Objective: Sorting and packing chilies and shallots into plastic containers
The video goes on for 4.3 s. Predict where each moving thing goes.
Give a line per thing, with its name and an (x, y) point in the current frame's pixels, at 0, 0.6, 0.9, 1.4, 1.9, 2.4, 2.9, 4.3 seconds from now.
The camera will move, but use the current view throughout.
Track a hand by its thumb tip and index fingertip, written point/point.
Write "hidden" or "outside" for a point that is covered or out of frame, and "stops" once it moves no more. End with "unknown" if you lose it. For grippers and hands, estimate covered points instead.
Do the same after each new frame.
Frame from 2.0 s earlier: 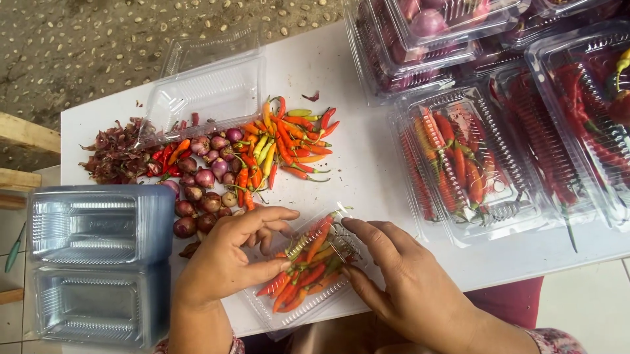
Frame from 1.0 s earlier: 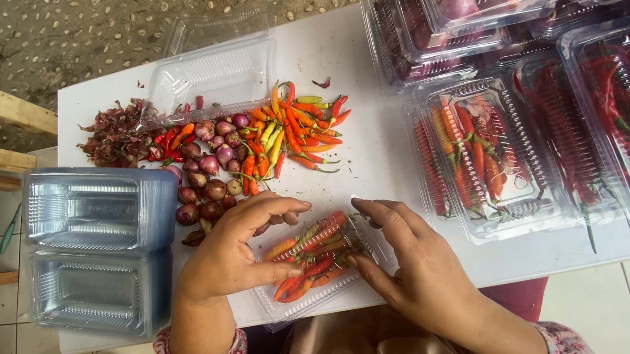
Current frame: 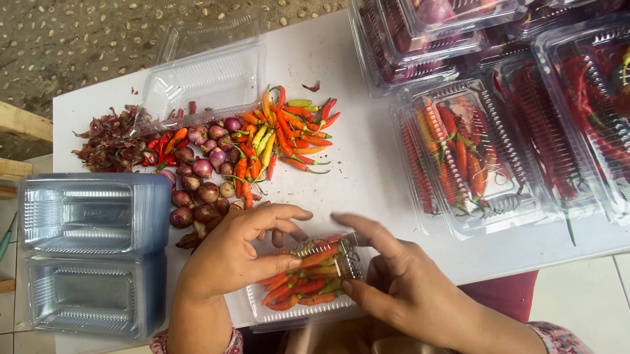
clear plastic box of orange chilies: (305, 277) (420, 252) (454, 206) (472, 182) (499, 156) stops
left hand: (298, 264)/(307, 215) (363, 256)/(336, 188) (437, 241)/(420, 151) (467, 211)/(452, 123) (476, 194)/(459, 112) (444, 178)/(429, 105) (251, 154)/(247, 153) (206, 138)/(204, 131)
right hand: (344, 288)/(332, 217) (497, 312)/(518, 251) (504, 297)/(540, 241) (488, 281)/(501, 244) (504, 289)/(497, 268) (412, 309)/(402, 316) (324, 233)/(301, 241) (256, 226)/(255, 216)

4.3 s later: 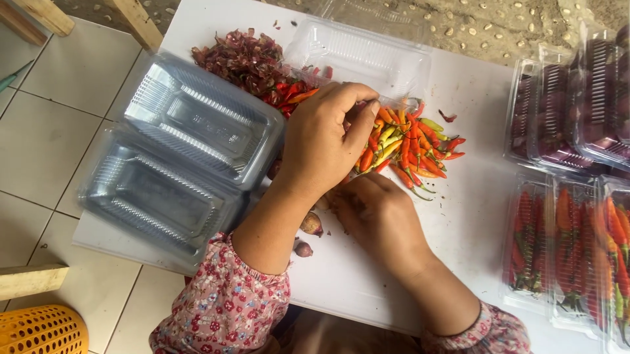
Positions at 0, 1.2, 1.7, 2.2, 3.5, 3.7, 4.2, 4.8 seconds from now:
empty clear clamshell container: hidden hidden hidden (194, 162) (257, 118) (328, 181) (379, 273) (376, 271)
left hand: (374, 101)/(375, 95) (303, 95)/(236, 33) (301, 70)/(304, 57) (274, 143)/(256, 121) (334, 215)/(358, 193) (449, 244)/(457, 238) (377, 203)/(377, 178) (366, 163)/(372, 162)
right hand: (336, 201)/(340, 191) (254, 62)/(244, 56) (282, 100)/(276, 105) (278, 110)/(268, 109) (398, 37)/(320, 46) (414, 184)/(392, 122) (410, 226)/(399, 216) (376, 199)/(372, 186)

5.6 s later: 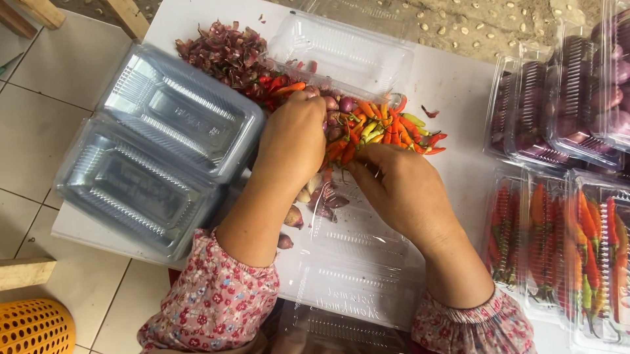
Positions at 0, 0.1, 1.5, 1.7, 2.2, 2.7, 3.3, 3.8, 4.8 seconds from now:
small purple shallot: hidden hidden (352, 132) (356, 173) (346, 191) (339, 195) stops
left hand: (317, 125)/(318, 123) (323, 123)/(323, 120) (352, 142)/(361, 130) (358, 176)/(367, 173) (335, 198)/(357, 181) (341, 198)/(343, 178) (319, 115)/(329, 99) (315, 110)/(326, 81) (307, 112)/(325, 82)
right hand: (355, 171)/(362, 170) (355, 165)/(361, 164) (379, 196)/(378, 184) (375, 199)/(378, 183) (385, 200)/(384, 184) (364, 199)/(372, 174) (383, 138)/(384, 115) (389, 129)/(396, 108) (388, 138)/(383, 123)

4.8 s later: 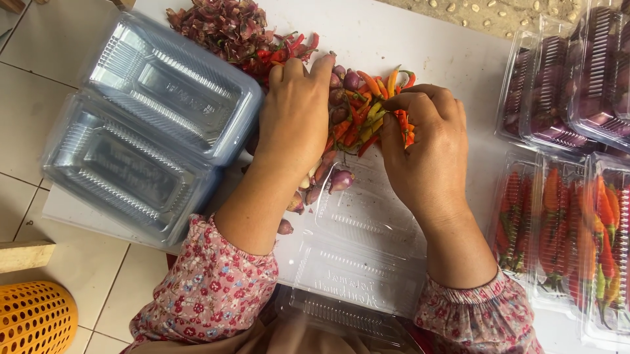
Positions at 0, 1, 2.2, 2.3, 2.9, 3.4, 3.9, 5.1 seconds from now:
round purple shallot: hidden (381, 102) (374, 100) (373, 96) (371, 112) (366, 122) (362, 115) (362, 119)
left hand: (307, 91)/(326, 58) (373, 114)/(387, 86) (375, 120)/(386, 88) (373, 117)/(389, 74) (370, 126)/(395, 82) (369, 134)/(390, 94) (362, 131)/(387, 91) (356, 134)/(375, 116)
right hand: (393, 119)/(389, 103) (393, 115)/(393, 89) (410, 110)/(411, 99) (404, 110)/(400, 100) (393, 112)/(391, 109) (391, 122)/(393, 115) (382, 121)/(378, 109) (403, 112)/(399, 109)

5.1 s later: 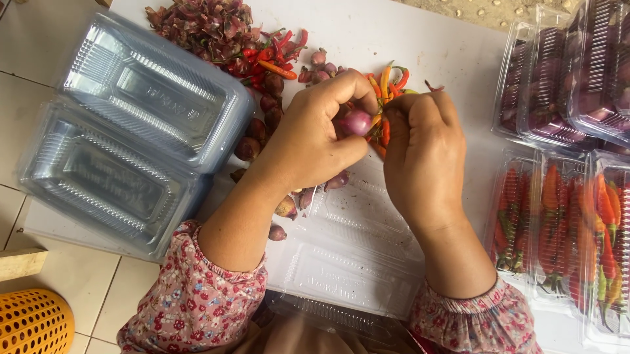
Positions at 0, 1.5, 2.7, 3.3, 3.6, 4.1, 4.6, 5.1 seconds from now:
round purple shallot: (355, 122) (339, 85) (342, 202) (368, 201) stops
left hand: (351, 138)/(369, 118) (344, 99)/(355, 69) (345, 226)/(353, 212) (359, 143)/(354, 153) (341, 98)/(334, 95) (320, 86)/(331, 88) (300, 56)/(322, 40) (287, 45)/(295, 25)
right hand: (398, 113)/(394, 110) (419, 154)/(435, 160) (439, 160)/(451, 177) (346, 95)/(346, 95) (263, 6)/(319, 41) unknown

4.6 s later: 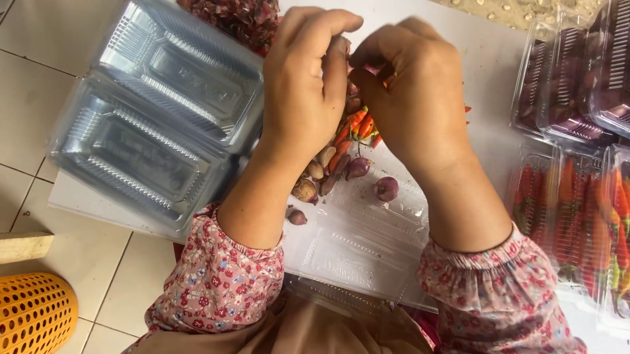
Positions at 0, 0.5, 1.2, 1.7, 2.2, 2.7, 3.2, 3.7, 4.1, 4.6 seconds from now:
reddish-purple shallot: hidden hidden (383, 88) (404, 89) (391, 87) (387, 87) (384, 80) (382, 81) stops
left hand: (332, 37)/(355, 22) (326, 23)/(334, 4) (368, 52)/(373, 35) (394, 92)/(406, 71) (393, 105)/(404, 67) (389, 106)/(399, 76) (382, 96)/(390, 69) (383, 93)/(391, 68) (368, 90)/(386, 73) (383, 107)/(395, 67)
right hand: (369, 72)/(355, 69) (319, 126)/(328, 118) (373, 107)/(388, 75) (390, 110)/(423, 90) (396, 99)/(413, 85) (410, 92)/(409, 87) (397, 95)/(407, 72) (406, 90)/(401, 74) (437, 75)/(433, 87) (412, 88)/(400, 80)

